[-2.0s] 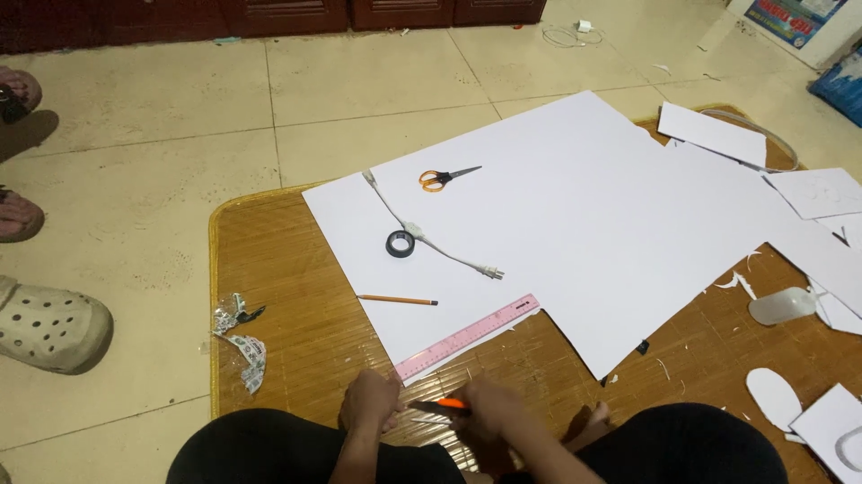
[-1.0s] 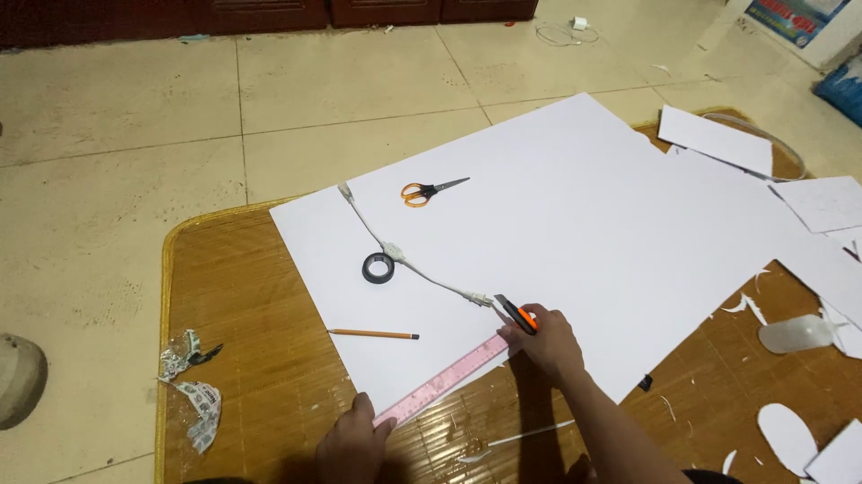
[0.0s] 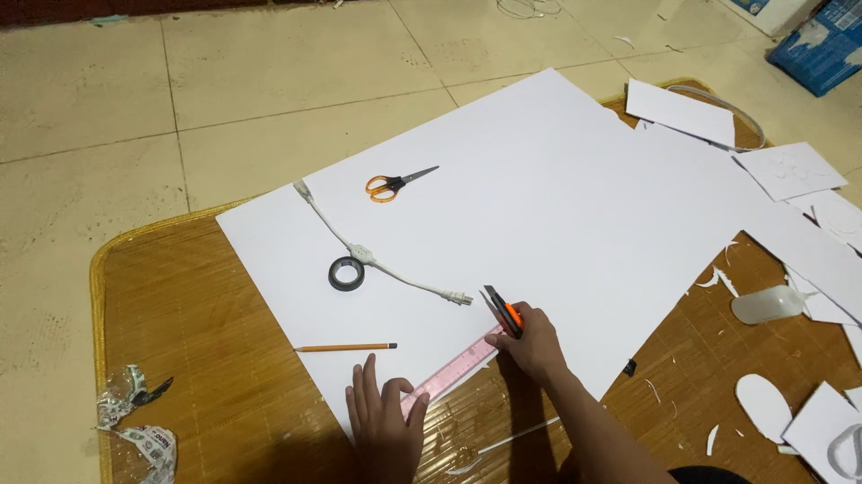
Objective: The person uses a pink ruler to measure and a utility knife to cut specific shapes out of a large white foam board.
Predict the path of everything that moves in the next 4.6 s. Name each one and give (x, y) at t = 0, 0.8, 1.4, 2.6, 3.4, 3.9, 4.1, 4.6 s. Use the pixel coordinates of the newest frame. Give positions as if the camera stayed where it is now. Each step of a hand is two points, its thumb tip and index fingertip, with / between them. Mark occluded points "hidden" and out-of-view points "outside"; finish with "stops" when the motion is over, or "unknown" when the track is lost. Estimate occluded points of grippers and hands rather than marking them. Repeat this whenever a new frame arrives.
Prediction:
orange and black utility knife: (513, 320) (513, 321) (525, 318) stops
left hand: (422, 400)/(410, 400) (424, 398)/(410, 399) (425, 397)/(410, 399) (425, 398)/(412, 399) (427, 418)/(414, 403) (413, 419)/(411, 403) (417, 397)/(406, 386) (422, 389)/(398, 366)
right hand: (489, 339)/(504, 320) (489, 338)/(507, 317) (502, 330)/(509, 325) (508, 325)/(518, 321) stops

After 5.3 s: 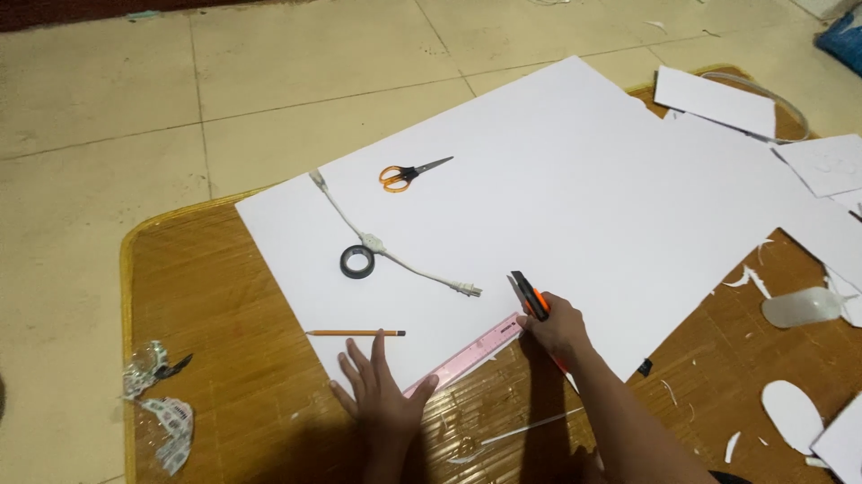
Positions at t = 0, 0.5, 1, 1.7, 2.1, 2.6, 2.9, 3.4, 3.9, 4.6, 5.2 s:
orange and black utility knife: (541, 309) (478, 317) (475, 321) (478, 320) (474, 318) (550, 317) (543, 334) (502, 356) (491, 352) stops
left hand: (436, 381)/(378, 337) (427, 394)/(380, 338) (374, 404)/(326, 368) (430, 377)/(380, 341) (439, 367)/(385, 334) (441, 372)/(399, 334) stops
right hand: (523, 323)/(529, 320) (453, 350)/(487, 318) (448, 351)/(478, 327) (447, 349)/(478, 325) (448, 352)/(477, 326) (529, 333)/(516, 316) (533, 341)/(517, 324) (483, 377)/(464, 354) (480, 370)/(456, 357) stops

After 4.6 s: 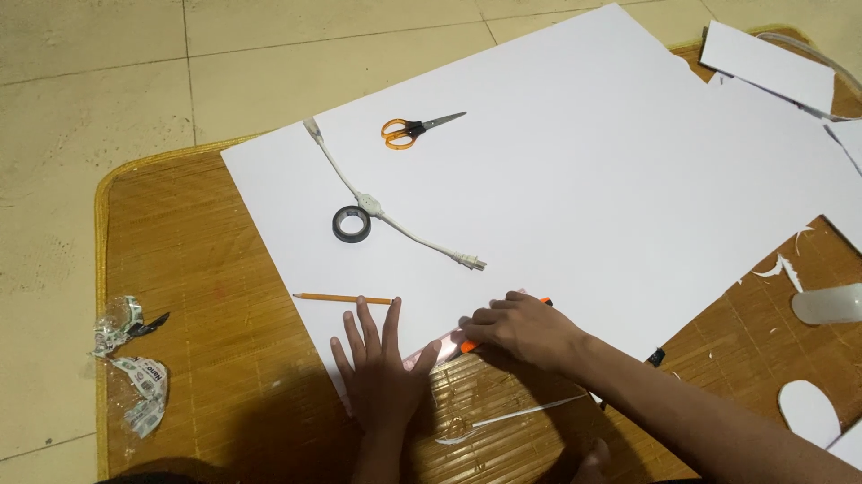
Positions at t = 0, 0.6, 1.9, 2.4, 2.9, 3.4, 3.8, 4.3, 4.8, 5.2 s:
right hand: (480, 350)/(461, 331) (477, 349)/(458, 331) (474, 351)/(461, 334) (477, 351)/(463, 334) (477, 350)/(461, 334) (479, 348)/(462, 333) (478, 348)/(462, 333) (481, 354)/(450, 338) (487, 352)/(451, 341) (497, 344)/(458, 335)

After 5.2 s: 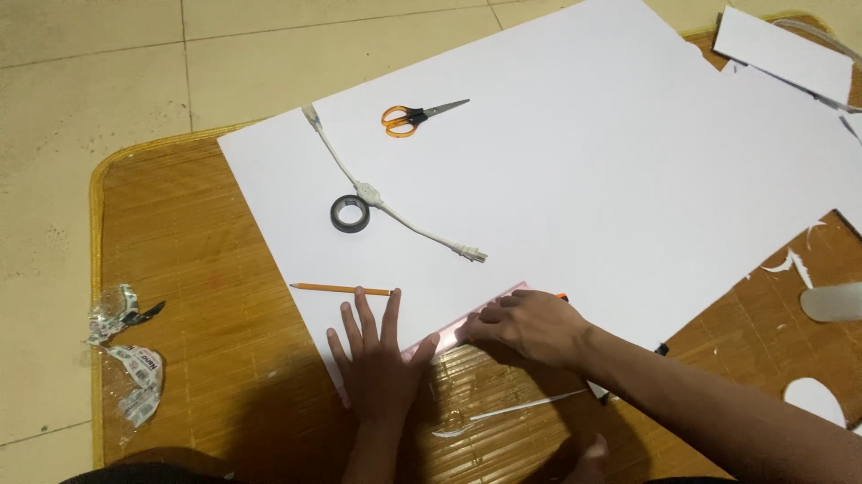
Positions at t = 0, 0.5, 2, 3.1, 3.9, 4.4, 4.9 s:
orange and black utility knife: (508, 321) (506, 323) (501, 330) (499, 325) (484, 330) (499, 334) (477, 364)
right hand: (500, 335)/(460, 326) (498, 340)/(466, 323) (477, 348)/(458, 332) (487, 349)/(467, 326) (483, 351)/(462, 326) (482, 349)/(472, 342) (481, 373)/(450, 349)

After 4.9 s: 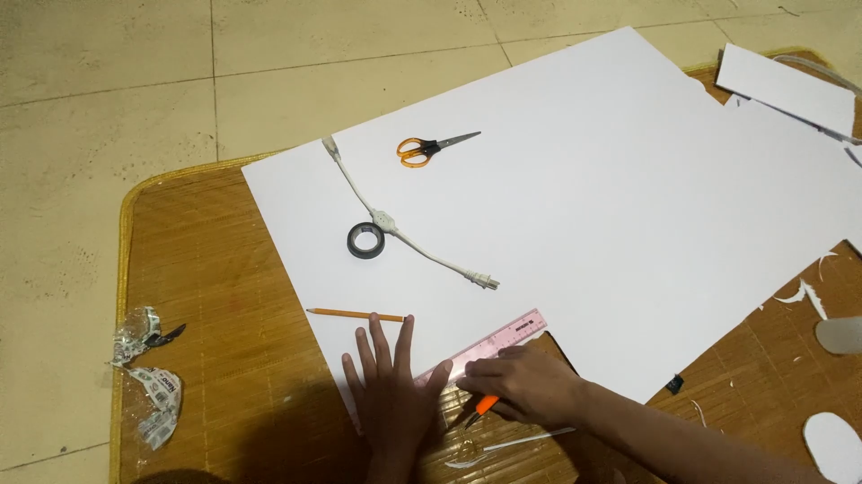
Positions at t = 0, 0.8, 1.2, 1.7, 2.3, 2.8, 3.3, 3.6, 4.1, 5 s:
orange and black utility knife: (492, 398) (476, 391) (479, 387) (489, 389) (478, 393) (527, 374) (523, 355) (519, 354) (513, 351) (513, 351)
right hand: (495, 408)/(465, 382) (481, 383)/(460, 376) (477, 377)/(460, 374) (484, 395)/(461, 375) (486, 389)/(470, 378) (517, 390)/(504, 374) (502, 373)/(486, 352) (506, 371)/(481, 354) (505, 363)/(478, 350) (504, 361)/(475, 351)

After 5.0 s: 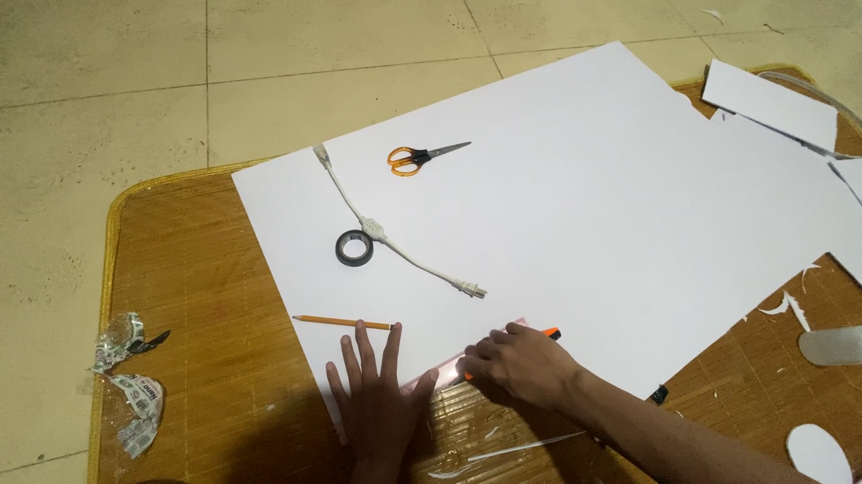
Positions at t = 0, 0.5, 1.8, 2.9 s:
orange and black utility knife: (501, 360) (507, 356) (515, 355) (541, 339)
right hand: (492, 371)/(463, 361) (500, 372)/(471, 359) (508, 364)/(476, 350) (521, 356)/(500, 340)

